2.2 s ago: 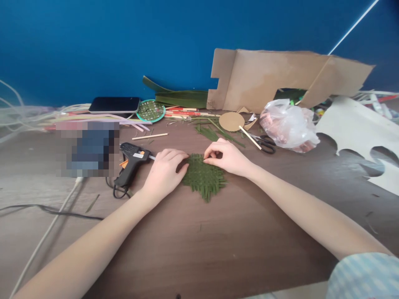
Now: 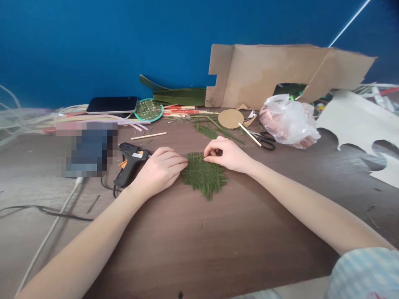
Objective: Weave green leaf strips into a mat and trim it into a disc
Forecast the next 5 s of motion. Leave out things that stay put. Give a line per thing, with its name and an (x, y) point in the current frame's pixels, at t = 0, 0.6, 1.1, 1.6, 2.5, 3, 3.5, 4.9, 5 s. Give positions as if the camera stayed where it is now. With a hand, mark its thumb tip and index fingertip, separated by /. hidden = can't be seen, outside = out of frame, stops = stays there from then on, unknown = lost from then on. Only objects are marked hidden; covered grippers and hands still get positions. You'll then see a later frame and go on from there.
thin green leaf strip: hidden hidden hidden hidden hidden hidden (197, 154) (186, 156) (186, 157)
left hand: (182, 166)/(191, 167) (180, 165)/(189, 167) (185, 163)/(187, 161) (186, 163)/(188, 158) (187, 164)/(190, 158) (185, 162)/(193, 157) (185, 163)/(196, 162) (180, 162)/(190, 162) (180, 162)/(190, 162)
right hand: (204, 160)/(208, 160) (204, 160)/(208, 160) (204, 158)/(202, 155) (203, 159)/(205, 160) (203, 158)/(201, 158) (203, 158)/(202, 160) (204, 153)/(203, 153) (196, 160)/(197, 158) (197, 161)/(197, 157)

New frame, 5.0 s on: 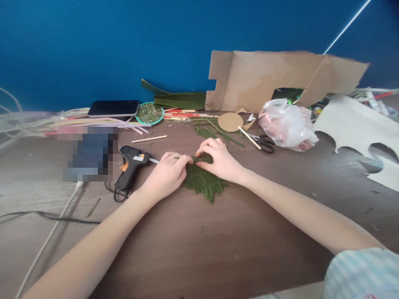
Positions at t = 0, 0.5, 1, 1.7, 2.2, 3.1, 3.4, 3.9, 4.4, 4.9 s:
thin green leaf strip: (187, 159) (186, 159) (186, 159) (186, 158) (186, 158) (186, 157) (187, 155) (196, 157) stops
right hand: (198, 163)/(198, 160) (199, 163)/(197, 159) (199, 163)/(196, 163) (202, 161)/(196, 163) (204, 163)/(197, 160) (203, 161)/(195, 163) (205, 160)/(197, 165) (209, 161)/(205, 166) (210, 159)/(205, 164) (201, 158)/(201, 158)

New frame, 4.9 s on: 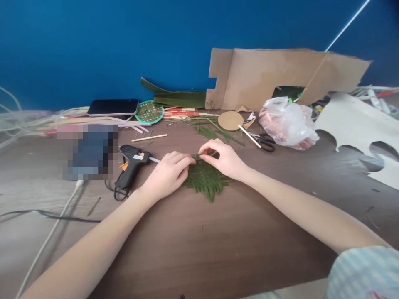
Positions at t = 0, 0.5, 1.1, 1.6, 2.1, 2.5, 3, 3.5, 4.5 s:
thin green leaf strip: (198, 156) (198, 159) (199, 158) (202, 156) (204, 156) (212, 151) (204, 145) (191, 152) (190, 154)
right hand: (201, 157)/(201, 157) (204, 158)/(200, 162) (206, 161)/(203, 166) (212, 157)/(206, 156) (213, 153)/(208, 153) (216, 145)/(227, 154) (205, 143)/(215, 153) (201, 150)/(199, 155) (201, 161)/(199, 158)

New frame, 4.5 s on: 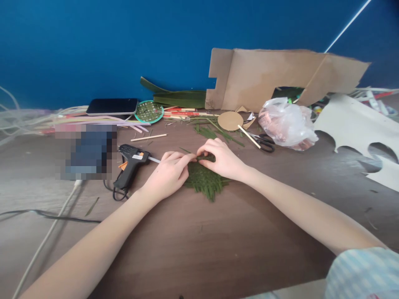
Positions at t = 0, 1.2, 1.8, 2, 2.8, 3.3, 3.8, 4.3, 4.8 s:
thin green leaf strip: (190, 154) (189, 153) (189, 154) (189, 154) (189, 154) (197, 152) (200, 156) stops
left hand: (184, 166)/(195, 158) (184, 166)/(195, 159) (184, 165)/(195, 158) (184, 166)/(195, 159) (184, 166)/(196, 159) (184, 167)/(198, 156) (186, 169)/(199, 163) (185, 168)/(196, 163) (186, 169)/(197, 166)
right hand: (201, 161)/(199, 158) (202, 162)/(200, 159) (201, 160)/(200, 164) (201, 160)/(200, 164) (202, 160)/(202, 164) (205, 160)/(203, 162) (203, 154)/(203, 150) (204, 157)/(202, 156) (203, 161)/(201, 161)

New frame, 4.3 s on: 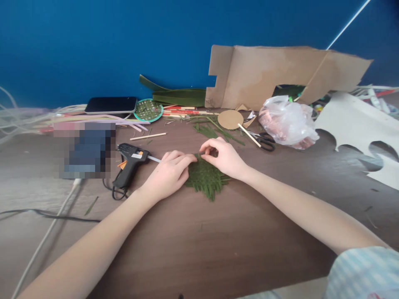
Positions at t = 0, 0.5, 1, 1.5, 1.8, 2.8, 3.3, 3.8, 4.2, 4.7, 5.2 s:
right hand: (203, 156)/(202, 155) (203, 160)/(201, 161) (199, 157)/(202, 161) (200, 156)/(202, 155) (202, 156)/(202, 155) (207, 154)/(217, 155) (207, 149)/(218, 154) (197, 150)/(200, 155) (207, 151)/(205, 154) (204, 162)/(202, 159) (204, 161)/(203, 158)

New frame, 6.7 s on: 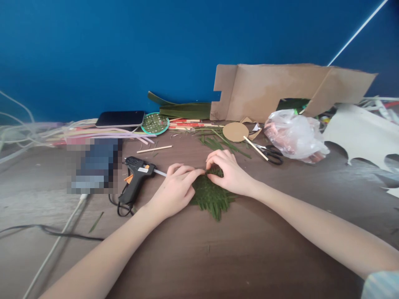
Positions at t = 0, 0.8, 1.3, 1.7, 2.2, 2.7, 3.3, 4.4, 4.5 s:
thin green leaf strip: (202, 169) (203, 170) (202, 168) (204, 167) (206, 165) (209, 165) (208, 167) (210, 171) (210, 171)
left hand: (187, 183)/(203, 175) (187, 183)/(204, 174) (187, 185)/(209, 173) (187, 184)/(205, 175) (199, 177)/(205, 176) (207, 171)/(206, 175) stops

